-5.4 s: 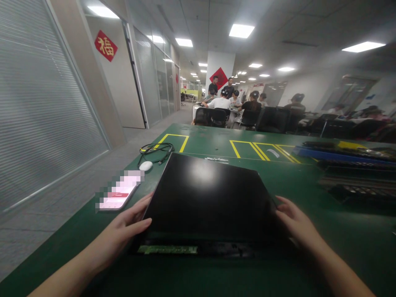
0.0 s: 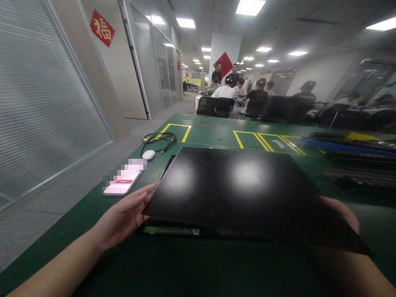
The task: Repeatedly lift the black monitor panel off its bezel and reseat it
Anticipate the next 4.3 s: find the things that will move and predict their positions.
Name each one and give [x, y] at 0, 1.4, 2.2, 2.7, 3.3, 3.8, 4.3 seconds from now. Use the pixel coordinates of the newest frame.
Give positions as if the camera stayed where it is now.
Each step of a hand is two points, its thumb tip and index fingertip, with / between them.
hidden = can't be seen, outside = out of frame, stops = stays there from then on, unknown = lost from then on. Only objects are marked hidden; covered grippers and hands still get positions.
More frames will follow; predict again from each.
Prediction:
black glossy monitor panel: [243, 188] [208, 184] [213, 186] stops
left hand: [151, 192]/[163, 182] [150, 190]/[157, 176] [157, 195]/[163, 183] stops
right hand: [316, 202]/[320, 199] [287, 195]/[284, 191] [281, 196]/[281, 197] [278, 197]/[276, 198] [277, 200]/[275, 200] [278, 201]/[275, 199] [279, 199]/[276, 197]

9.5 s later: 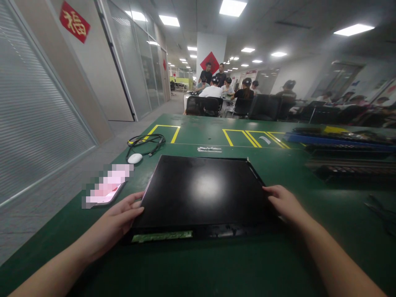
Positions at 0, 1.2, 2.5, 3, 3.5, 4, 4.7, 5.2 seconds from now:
left hand: [149, 207]/[151, 190] [147, 202]/[150, 187] [149, 209]/[152, 194] [147, 208]/[152, 194] [145, 209]/[147, 190] [145, 227]/[153, 202] [143, 226]/[156, 214] [145, 223]/[153, 206]

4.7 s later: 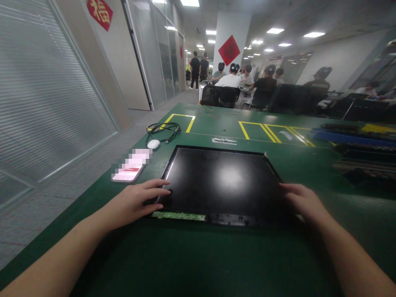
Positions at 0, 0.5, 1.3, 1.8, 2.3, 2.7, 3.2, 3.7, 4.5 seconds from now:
left hand: [161, 204]/[172, 195] [162, 202]/[169, 188] [162, 191]/[166, 173] [162, 191]/[165, 173] [162, 191]/[165, 173] [163, 189]/[161, 178] [161, 182]/[163, 168] stops

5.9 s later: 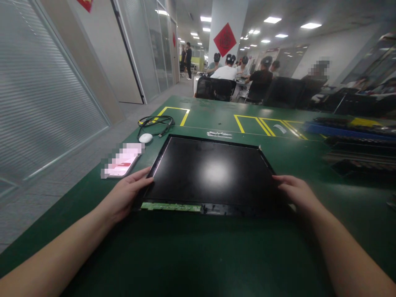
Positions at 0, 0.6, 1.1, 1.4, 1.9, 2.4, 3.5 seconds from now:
left hand: [154, 181]/[156, 167] [155, 182]/[159, 166] [155, 182]/[157, 167] [155, 182]/[158, 167] [158, 188]/[158, 166] [157, 186]/[156, 166] [162, 184]/[159, 165]

